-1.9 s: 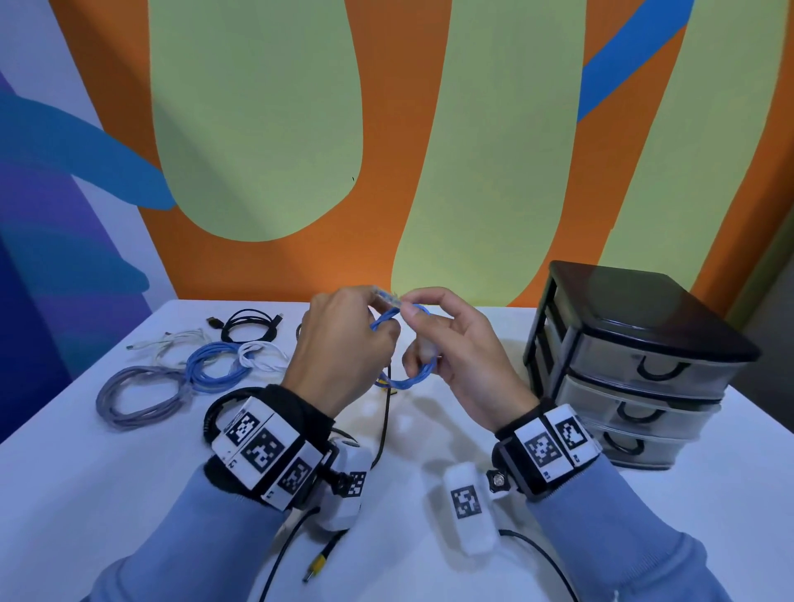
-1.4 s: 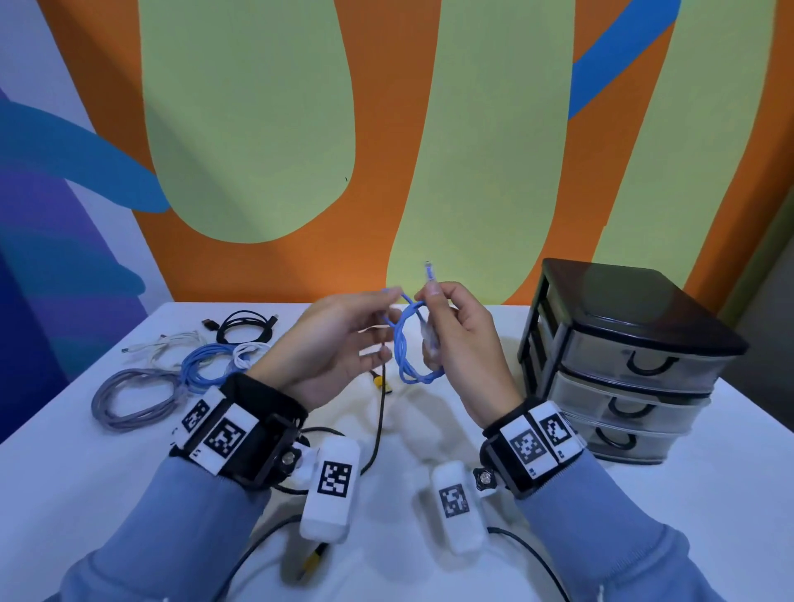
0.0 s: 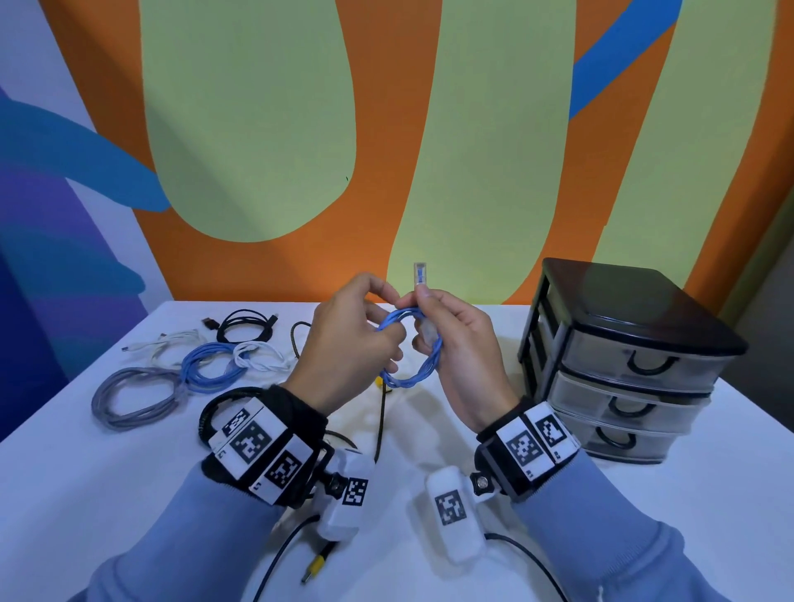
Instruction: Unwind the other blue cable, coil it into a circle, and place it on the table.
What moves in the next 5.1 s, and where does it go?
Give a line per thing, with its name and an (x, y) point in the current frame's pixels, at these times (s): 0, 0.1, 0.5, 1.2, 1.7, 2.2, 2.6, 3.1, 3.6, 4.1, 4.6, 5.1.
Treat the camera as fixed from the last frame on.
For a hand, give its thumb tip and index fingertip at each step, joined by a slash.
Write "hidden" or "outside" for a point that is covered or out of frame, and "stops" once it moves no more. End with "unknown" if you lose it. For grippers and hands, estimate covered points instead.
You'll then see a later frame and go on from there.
light blue ethernet cable: (408, 346) (407, 348) (408, 346) (426, 322) (433, 351) (417, 362) (410, 369) (411, 347) (407, 355) (412, 357) (407, 349) (317, 273)
left hand: (392, 329)/(396, 306) (391, 331)/(405, 321) (396, 298)/(412, 319) (372, 278)/(382, 283) (423, 336)/(416, 339) (419, 353)/(399, 324) (398, 338)/(400, 341) (381, 332)/(407, 304) (390, 313)/(397, 286) (415, 332)/(400, 323) (392, 322)/(391, 309) (292, 262)/(291, 265)
right hand: (422, 285)/(400, 306) (420, 287)/(396, 305) (429, 291)/(404, 306) (445, 287)/(427, 296) (418, 306)/(418, 308) (417, 321)/(408, 323) (398, 333)/(398, 327) (416, 315)/(410, 305) (408, 317)/(416, 309) (414, 313)/(402, 314) (419, 313)/(408, 313) (369, 358)/(392, 331)

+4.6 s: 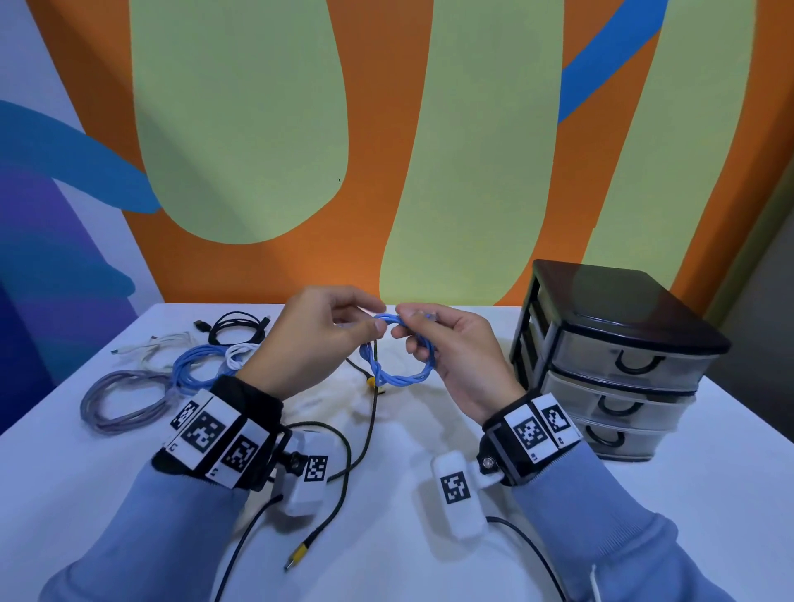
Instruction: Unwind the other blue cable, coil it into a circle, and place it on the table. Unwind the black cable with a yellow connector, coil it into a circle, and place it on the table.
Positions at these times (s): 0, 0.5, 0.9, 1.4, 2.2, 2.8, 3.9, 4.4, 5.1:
light blue ethernet cable: (399, 350) (316, 274) (277, 283) (286, 343) (277, 337) stops
black cable with yellow connectors: (367, 443) (367, 443) (411, 407) (437, 385) (380, 209) (463, 315) (443, 339) (434, 323) (437, 330)
left hand: (385, 323)/(384, 311) (285, 264)/(284, 267) (245, 266)/(244, 278) (274, 314)/(258, 317) (253, 164)/(270, 180) (427, 270)/(432, 280) (458, 325)/(442, 350) (418, 288)/(415, 319) (428, 309)/(413, 314)
right hand: (411, 314)/(400, 314) (362, 359)/(385, 333) (448, 298)/(429, 315) (461, 284)/(441, 299) (469, 270)/(460, 302) (467, 270)/(448, 296) (443, 291)/(415, 296) (460, 280)/(420, 270) (435, 302)/(422, 333)

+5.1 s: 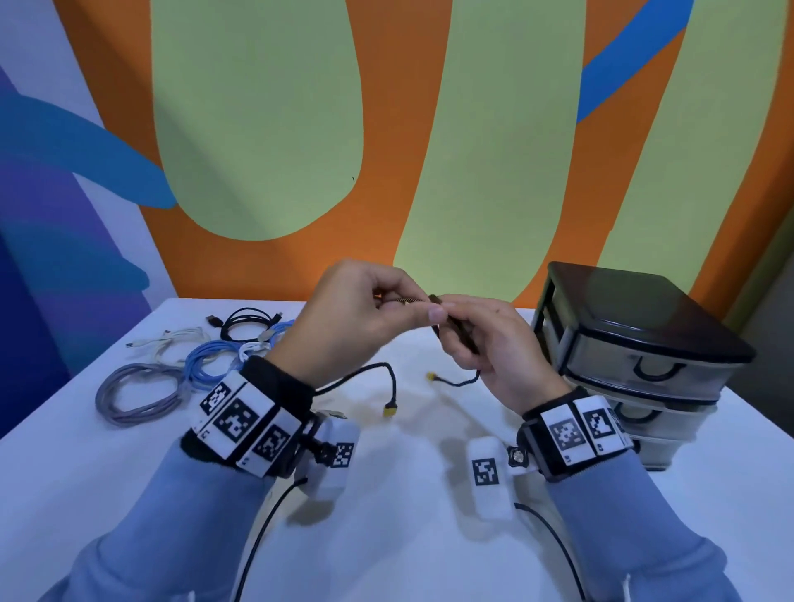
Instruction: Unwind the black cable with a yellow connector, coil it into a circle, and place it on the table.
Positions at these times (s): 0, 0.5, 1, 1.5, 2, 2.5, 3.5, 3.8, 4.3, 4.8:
black cable with yellow connectors: (454, 331) (459, 317) (466, 313) (432, 340) (439, 326) (440, 325) (444, 325) (462, 321) (486, 318) (470, 323)
left hand: (442, 310)/(427, 315) (434, 291)/(444, 289) (487, 367)/(450, 384) (390, 276)/(393, 281) (413, 311)/(426, 325) (432, 324)/(435, 319) (380, 263)/(398, 270) (379, 274)/(390, 287) (444, 315)/(449, 333) (454, 308)/(457, 315)
right hand: (449, 303)/(435, 334) (490, 279)/(458, 271) (468, 288)/(444, 284) (444, 306)/(449, 338) (463, 285)/(467, 316) (455, 288)/(444, 326) (460, 298)/(460, 320) (483, 294)/(477, 298) (507, 284)/(482, 275) (483, 285)/(475, 289)

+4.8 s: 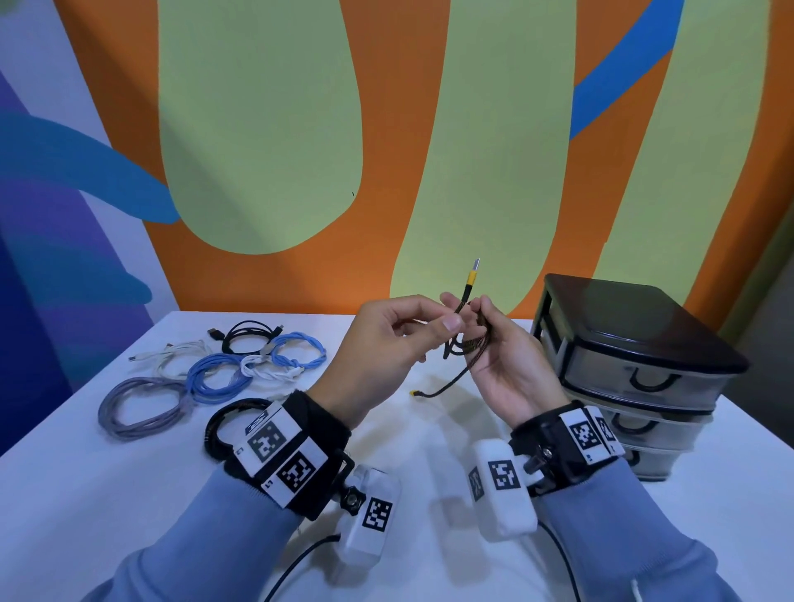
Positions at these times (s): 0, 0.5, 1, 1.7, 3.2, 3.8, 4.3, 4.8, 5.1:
black cable with yellow connectors: (468, 335) (455, 333) (427, 333) (414, 340) (451, 330) (445, 339) (415, 341) (417, 340) (424, 338)
left hand: (452, 321)/(455, 328) (458, 359)/(465, 347) (419, 341)/(414, 312) (406, 331)/(413, 315) (400, 318)/(414, 318) (444, 346)/(425, 328) (410, 330)/(406, 345) (412, 346)/(426, 325) (434, 321)/(429, 320)
right hand: (480, 298)/(472, 301) (457, 306)/(433, 306) (428, 313)/(412, 317) (429, 315)/(410, 320) (494, 289)/(479, 322) (467, 297)/(467, 338) (440, 302)/(439, 349) (447, 299)/(451, 342) (453, 297)/(457, 340)

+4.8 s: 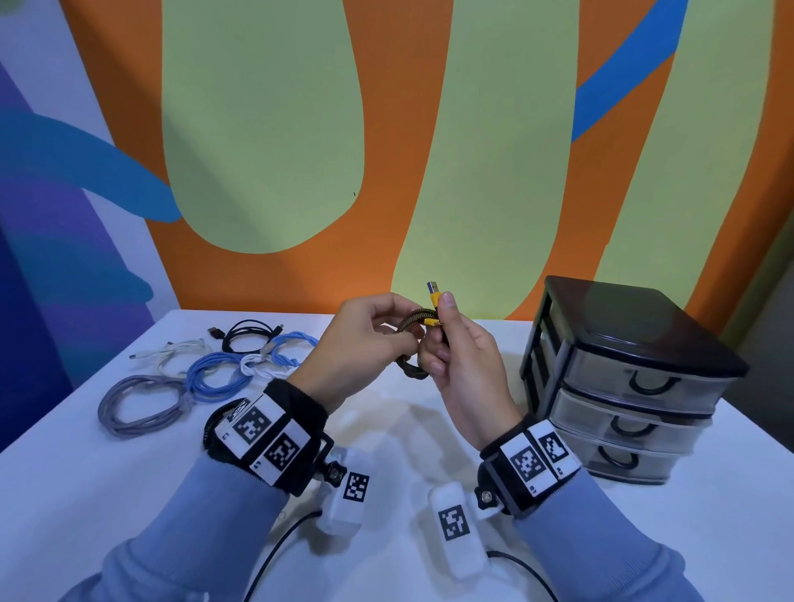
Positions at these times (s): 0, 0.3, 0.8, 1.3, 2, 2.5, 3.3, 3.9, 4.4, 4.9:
black cable with yellow connectors: (417, 340) (430, 337) (436, 351) (432, 357) (442, 350) (442, 329) (426, 344) (402, 346) (397, 335) (397, 333)
left hand: (411, 346)/(426, 325) (434, 322)/(429, 321) (443, 336)/(417, 341) (420, 345)/(425, 333) (434, 321)/(437, 330) (383, 307)/(381, 311) (427, 341)/(418, 322) (391, 330)/(388, 331) (390, 318)/(394, 304) (390, 307)/(378, 285)
right hand: (447, 299)/(450, 343) (453, 298)/(456, 341) (445, 300)/(447, 355) (440, 306)/(454, 361) (454, 299)/(456, 344) (479, 298)/(468, 319) (444, 312)/(433, 328) (423, 320)/(407, 315) (426, 318)/(409, 328) (421, 323)/(407, 336)

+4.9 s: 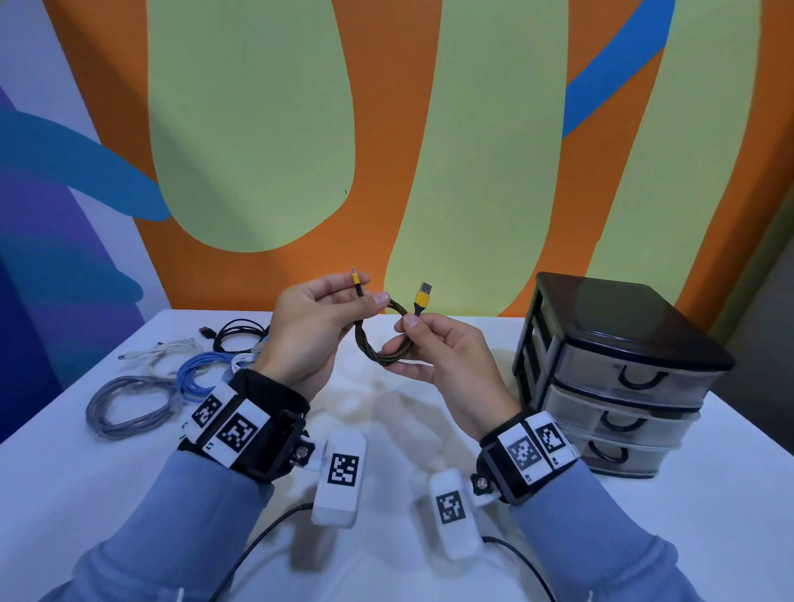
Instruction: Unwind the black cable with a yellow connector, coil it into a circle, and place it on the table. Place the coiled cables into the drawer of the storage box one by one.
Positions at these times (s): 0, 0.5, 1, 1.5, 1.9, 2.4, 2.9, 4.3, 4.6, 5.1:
black cable with yellow connectors: (385, 330) (395, 341) (377, 366) (366, 383) (361, 383) (361, 383) (361, 383) (361, 383) (361, 383) hidden
black storage box with drawers: (619, 371) (619, 371) (619, 371) (631, 391) (569, 379) (507, 348) (504, 327) stops
translucent drawer with black handle: (636, 377) (636, 377) (636, 377) (637, 378) (557, 354) (494, 326) (483, 316) hidden (488, 347) (488, 347)
left hand: (381, 304)/(369, 283) (383, 332)/(376, 318) (368, 349)/(359, 349) (353, 379)/(341, 369) (391, 371)/(383, 363) (472, 383)/(489, 315) (454, 360)/(474, 322) unknown
right hand: (412, 320)/(398, 333) (416, 322)/(404, 337) (432, 329)/(427, 333) (612, 314)/(606, 300) (562, 315)/(544, 300) (502, 287)/(481, 278) (495, 283)/(479, 277) unknown

